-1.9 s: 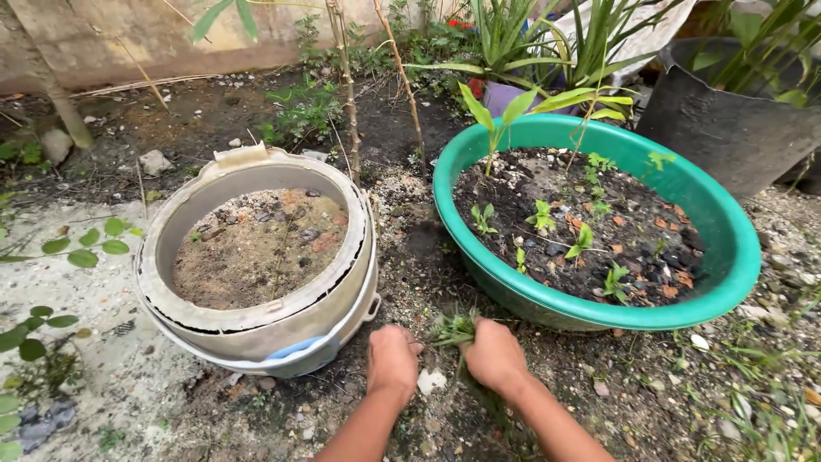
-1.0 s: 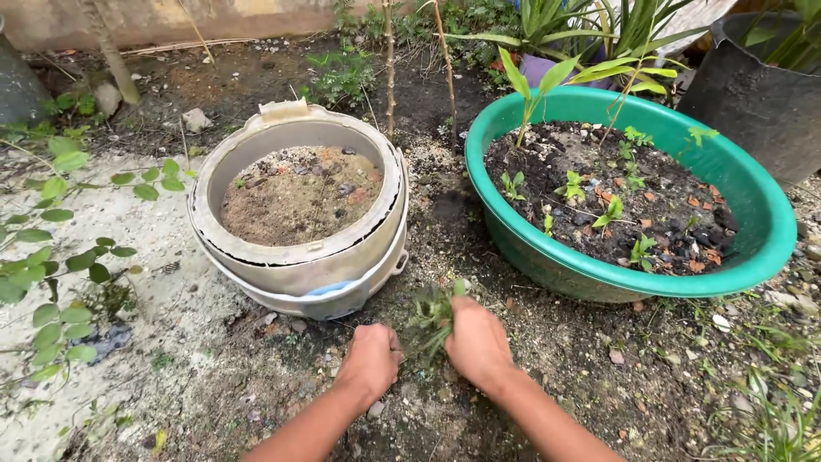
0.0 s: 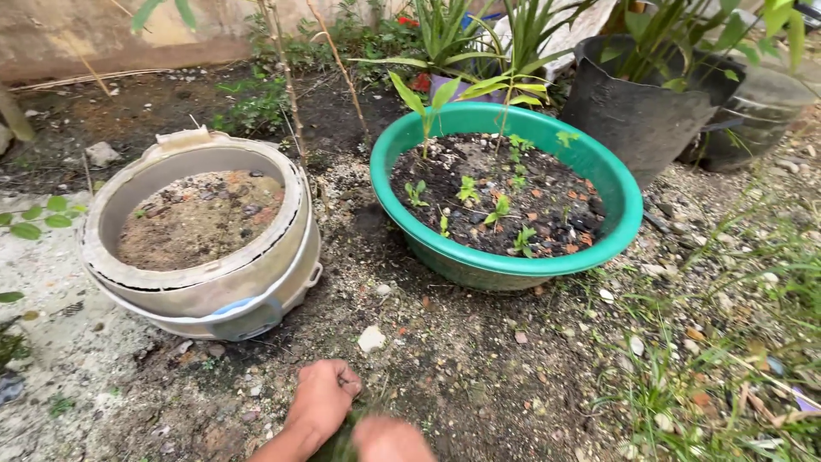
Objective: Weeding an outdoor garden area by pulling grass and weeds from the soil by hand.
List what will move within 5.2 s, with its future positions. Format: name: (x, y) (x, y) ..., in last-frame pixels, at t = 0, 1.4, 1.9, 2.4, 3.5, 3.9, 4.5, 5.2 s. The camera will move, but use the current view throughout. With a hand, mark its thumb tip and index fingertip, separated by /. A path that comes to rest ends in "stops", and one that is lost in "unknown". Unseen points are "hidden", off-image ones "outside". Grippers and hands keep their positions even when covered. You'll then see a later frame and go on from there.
bunch of green grass and weeds: (344, 439) (608, 393) (647, 370) (561, 397) (629, 414) (751, 360) (661, 413) (704, 371)
left hand: (354, 385)/(354, 387) (572, 410)/(569, 389) (557, 394)/(550, 364) (555, 385)/(562, 369) (605, 399)/(586, 372) (601, 404)/(587, 377) (598, 401)/(589, 376) (583, 398)/(582, 390)
right hand: (372, 440)/(373, 433) (623, 410)/(639, 413) (676, 376)/(680, 382) (585, 418)/(587, 422) (656, 446)/(666, 453) (752, 388)/(744, 390) (701, 445)/(708, 448) (712, 400)/(713, 401)

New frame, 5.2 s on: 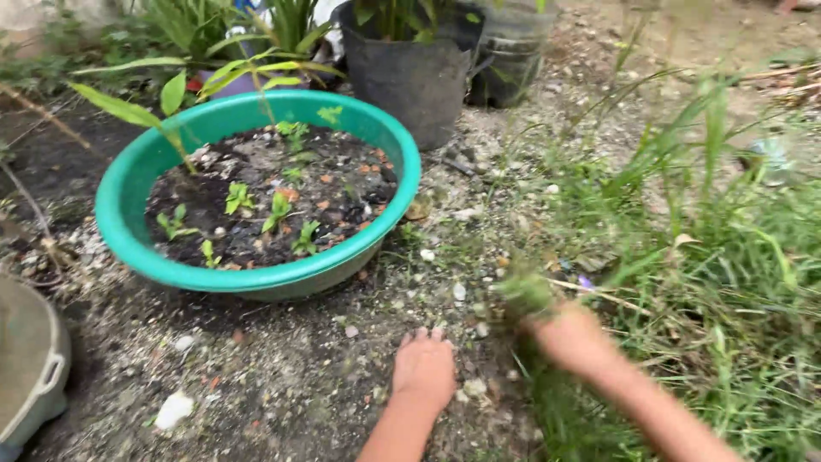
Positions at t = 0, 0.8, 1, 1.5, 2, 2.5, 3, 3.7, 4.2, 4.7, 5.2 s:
bunch of green grass and weeds: (526, 296) (461, 380) (446, 394) (451, 432) (448, 420) (425, 419) (487, 313) (485, 280) (487, 313) (488, 279) (516, 259)
left hand: (441, 367)/(441, 358) (420, 363)/(425, 353) (417, 355)/(425, 328) (417, 367)/(441, 342) (413, 372)/(436, 344) (431, 353)/(422, 343) (407, 331)/(407, 327) (450, 299)/(428, 258) (454, 279)/(455, 290) (465, 296)/(451, 304) (481, 284)/(480, 284)
right hand: (536, 321)/(540, 319) (461, 417)/(486, 411) (451, 432)/(467, 426) outside/(493, 447) outside (457, 418)/(461, 413) (519, 326)/(520, 325) (515, 302)/(524, 292) (523, 324)/(518, 321) (523, 284)/(518, 275) (551, 274)/(552, 275)

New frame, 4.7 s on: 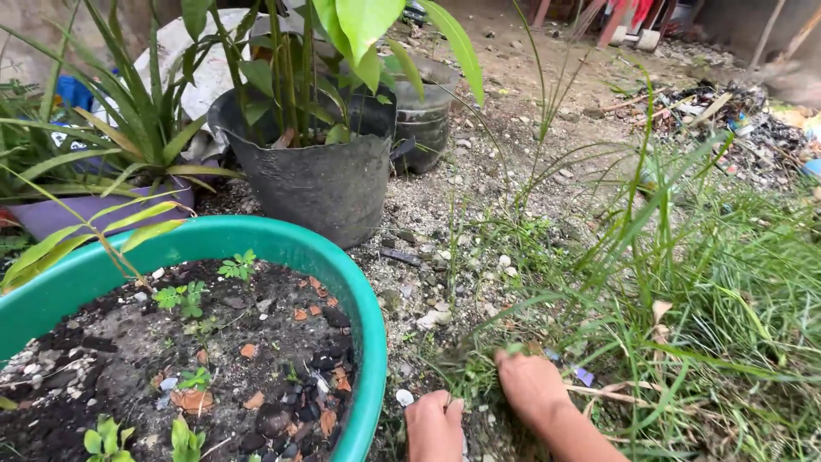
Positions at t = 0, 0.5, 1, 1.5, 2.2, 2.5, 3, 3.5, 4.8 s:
bunch of green grass and weeds: (477, 372) (498, 339) (519, 340) (513, 406) (564, 331) (724, 255) hidden hidden hidden
thin dry tan stick: (611, 395) (611, 395) (611, 395) (611, 395) (611, 395) (611, 395) (611, 395) (611, 395) (573, 374)
left hand: (459, 403)/(445, 417) (475, 387)/(473, 385) (491, 361)/(483, 367) (488, 382)/(486, 364) (503, 412)/(492, 397) (475, 447)/(450, 402) (461, 429)/(453, 435) (462, 408)/(444, 381) (448, 418)/(432, 386)
right hand: (518, 371)/(507, 359) (541, 350)/(541, 349) (549, 354)/(551, 362) (522, 435)/(528, 421) (596, 358)/(591, 348) (756, 285)/(770, 297) (552, 339)/(572, 363) (506, 337)/(512, 343) (517, 380)/(534, 391)

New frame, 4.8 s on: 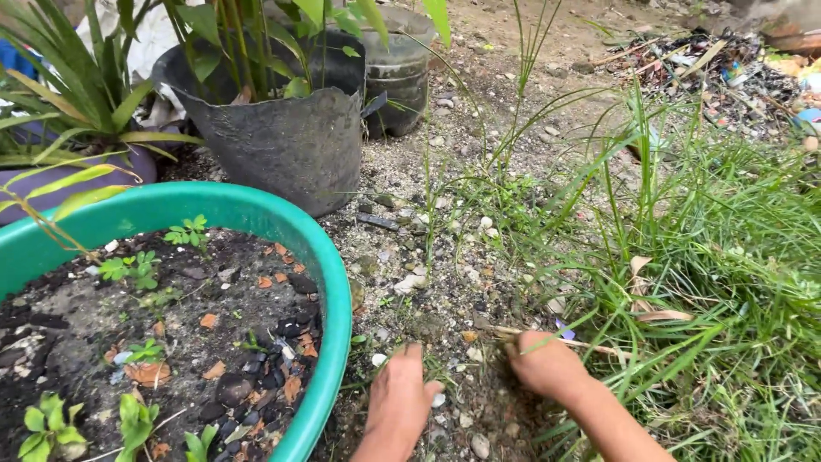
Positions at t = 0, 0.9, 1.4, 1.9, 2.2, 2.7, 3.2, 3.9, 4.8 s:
thin dry tan stick: (564, 341) (568, 361) stops
left hand: (436, 388)/(418, 357) (444, 367)/(441, 382) outside/(419, 451) (415, 397)/(404, 398) (437, 396)/(427, 346) (419, 431)/(402, 395) (377, 413)/(342, 393) (349, 367)/(359, 374) (401, 379)/(358, 329)
right hand: (509, 347)/(527, 358) (494, 367)/(497, 368) (458, 457)/(491, 445) (456, 394)/(469, 392) (473, 348)/(481, 353) (365, 399)/(376, 400) (357, 362)/(353, 341) (433, 300)/(426, 299) (483, 279)/(476, 276)

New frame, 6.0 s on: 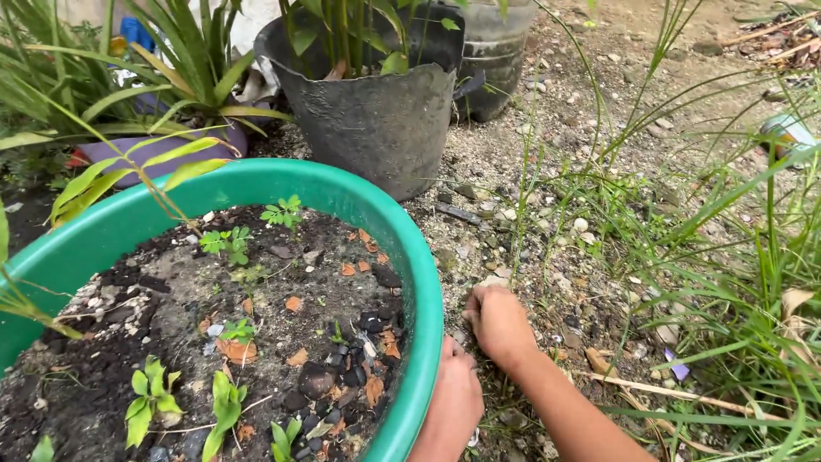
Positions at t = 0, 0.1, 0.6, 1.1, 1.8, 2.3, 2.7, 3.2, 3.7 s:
left hand: (468, 372)/(469, 372) (476, 389)/(476, 373) (469, 406)/(470, 406) (461, 378)/(449, 340) (457, 310)/(457, 303) (485, 337)/(488, 344) (490, 375)/(475, 353) (478, 370)/(469, 367) outside
right hand: (469, 315)/(470, 307) (477, 313)/(478, 312) (496, 426)/(494, 395) (485, 357)/(494, 350) (499, 313)/(500, 301) (533, 312)/(520, 308) (504, 360)/(510, 354) (500, 348)/(506, 339) outside/(533, 426)

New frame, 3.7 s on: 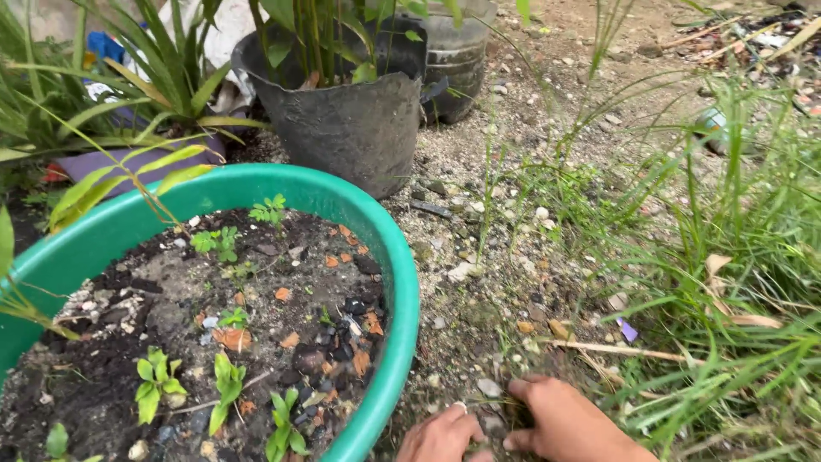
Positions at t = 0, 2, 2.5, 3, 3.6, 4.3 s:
small tuft of green weeds: hidden hidden (420, 380) (426, 433) (620, 292) hidden
right hand: (511, 441)/(511, 398) (428, 363)/(422, 361) (436, 394)/(426, 382) (433, 446)/(427, 431) (619, 313)/(602, 302) (581, 373)/(570, 352)

